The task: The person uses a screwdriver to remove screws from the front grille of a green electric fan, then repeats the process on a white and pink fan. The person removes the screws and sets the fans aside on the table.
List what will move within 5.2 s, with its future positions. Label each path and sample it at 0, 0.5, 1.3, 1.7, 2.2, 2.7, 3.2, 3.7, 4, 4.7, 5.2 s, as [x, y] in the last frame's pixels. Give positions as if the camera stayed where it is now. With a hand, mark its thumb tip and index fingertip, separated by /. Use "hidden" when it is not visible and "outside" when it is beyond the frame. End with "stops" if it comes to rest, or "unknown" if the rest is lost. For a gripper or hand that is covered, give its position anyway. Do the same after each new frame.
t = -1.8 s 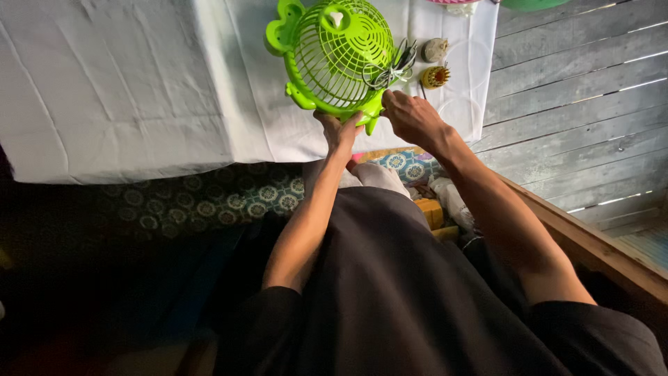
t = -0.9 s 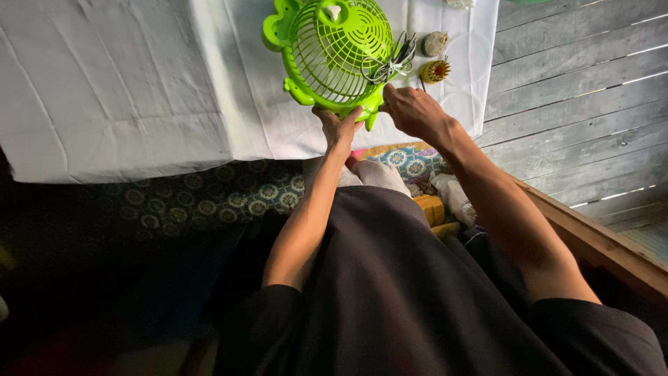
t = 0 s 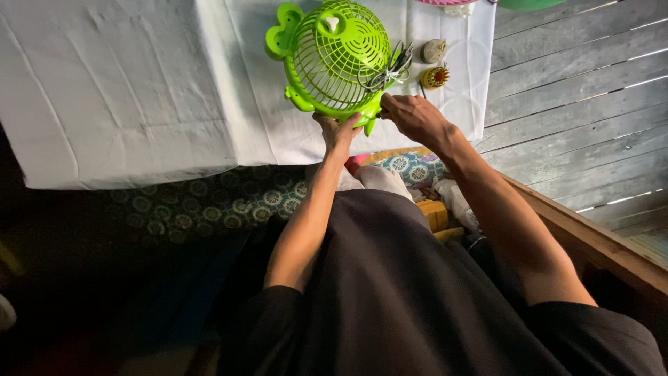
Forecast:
small dark blue screwdriver: [381, 113] [382, 112] [387, 109] [392, 103] [362, 84] [355, 80] [354, 75] [357, 80] [360, 89] [363, 110] [364, 114]
left hand: [357, 116]/[325, 103] [357, 115]/[324, 103] [355, 115]/[323, 105] [353, 115]/[322, 102] [353, 116]/[324, 103] [354, 115]/[327, 104] [350, 113]/[332, 104] [324, 110]/[310, 99] [302, 100]/[296, 94] [293, 82]/[297, 83] [289, 59]/[291, 61]
right hand: [381, 110]/[387, 108] [375, 110]/[392, 109] [391, 108]/[398, 103] [396, 110]/[395, 99] [351, 87]/[357, 56] [343, 88]/[347, 50] [345, 87]/[352, 52] [346, 89]/[352, 61] [351, 97]/[357, 73] [358, 111]/[359, 97] [365, 111]/[361, 97]

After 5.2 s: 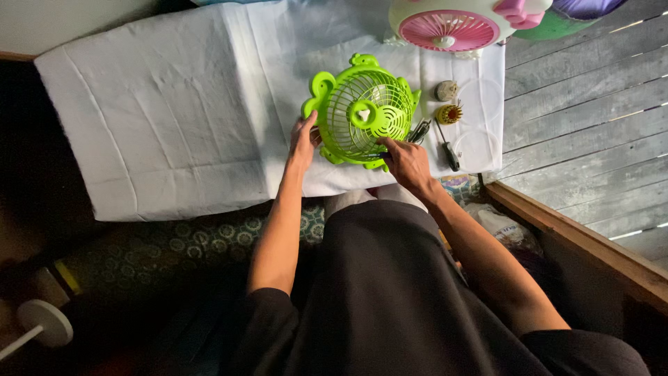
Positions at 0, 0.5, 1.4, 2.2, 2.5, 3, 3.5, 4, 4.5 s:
green electric fan: [363, 113] [366, 111] [367, 115] [374, 134] [377, 137] [380, 142] stops
small dark blue screwdriver: [381, 156] [386, 155] [392, 158] [404, 175] [440, 156] [467, 158] [459, 152] [457, 151] [476, 147]
left hand: [314, 111]/[317, 111] [318, 87]/[310, 94] [341, 79]/[323, 86] [347, 101]/[334, 108] [351, 104]/[337, 110] [354, 111]/[339, 116] stops
right hand: [382, 153]/[378, 142] [386, 156]/[382, 142] [392, 159]/[388, 145] [398, 182]/[402, 168] [438, 163]/[437, 159] [462, 159]/[467, 157] [454, 154]/[458, 148] [455, 152]/[459, 151] [467, 147]/[469, 143]

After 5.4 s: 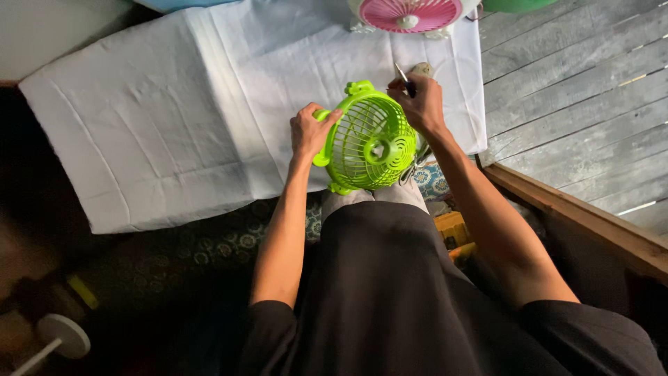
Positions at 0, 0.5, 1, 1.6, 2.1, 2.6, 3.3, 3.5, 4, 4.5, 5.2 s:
small dark blue screwdriver: [407, 84] [380, 79] [376, 79] [375, 80] [377, 80] [382, 89] [378, 95] [378, 95] [377, 93] stops
right hand: [391, 92]/[393, 86] [372, 88]/[373, 83] [368, 89]/[372, 83] [364, 90]/[377, 87] [368, 89]/[377, 86] [386, 93]/[382, 84] [381, 98]/[377, 92] [380, 97]/[376, 90] [379, 95]/[374, 89] [376, 97]/[368, 90] [375, 97]/[376, 86]

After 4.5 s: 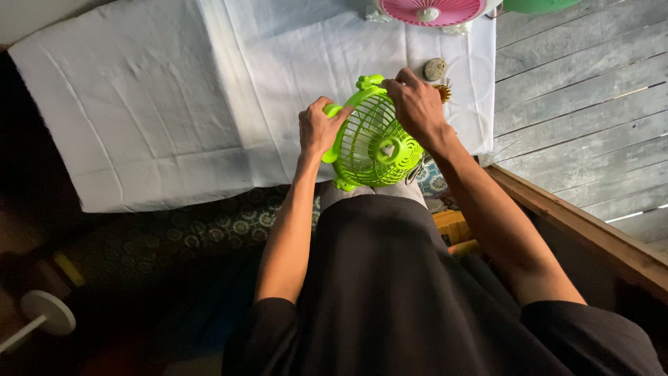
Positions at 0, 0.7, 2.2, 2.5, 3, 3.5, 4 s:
right hand: [392, 92]/[384, 84] [391, 91]/[394, 81] [381, 81]/[389, 75] [390, 86]/[386, 70] [390, 89]/[387, 70] [379, 80]/[386, 72] [382, 84]/[386, 73]

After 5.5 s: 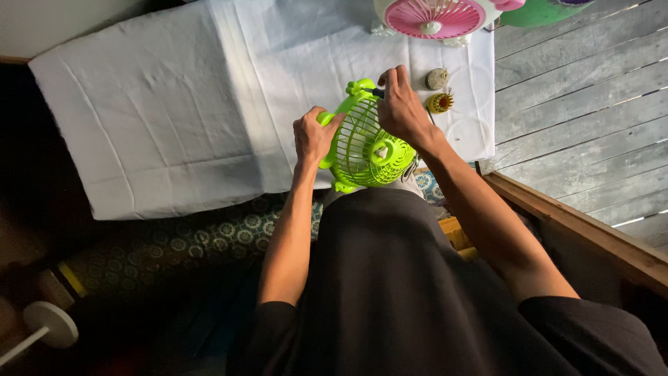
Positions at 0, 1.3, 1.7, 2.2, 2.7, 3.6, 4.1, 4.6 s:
right hand: [383, 100]/[384, 81] [380, 99]/[385, 82] [379, 92]/[384, 81] [373, 90]/[379, 83] [375, 93]/[383, 86] [379, 97]/[379, 87] [384, 101]/[382, 82] [373, 96]/[379, 89]

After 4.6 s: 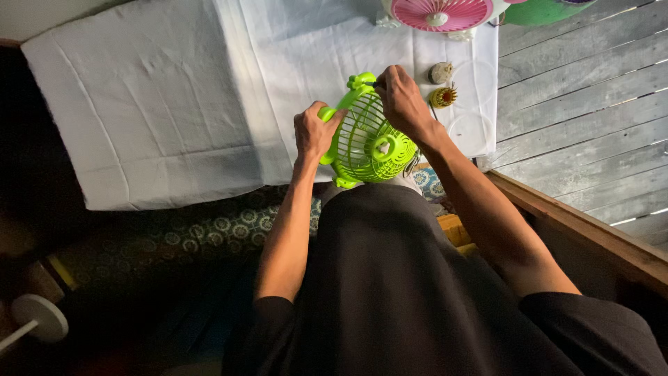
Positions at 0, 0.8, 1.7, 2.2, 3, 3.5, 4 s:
small dark blue screwdriver: [376, 85] [374, 86] [375, 86] [376, 86] [377, 87] [377, 87] [412, 94]
right hand: [378, 89]/[384, 83] [380, 92]/[379, 85] [375, 85]/[384, 84] [376, 86]/[385, 87] [375, 87]/[385, 88] [376, 89]/[386, 90] [415, 98]/[414, 91]

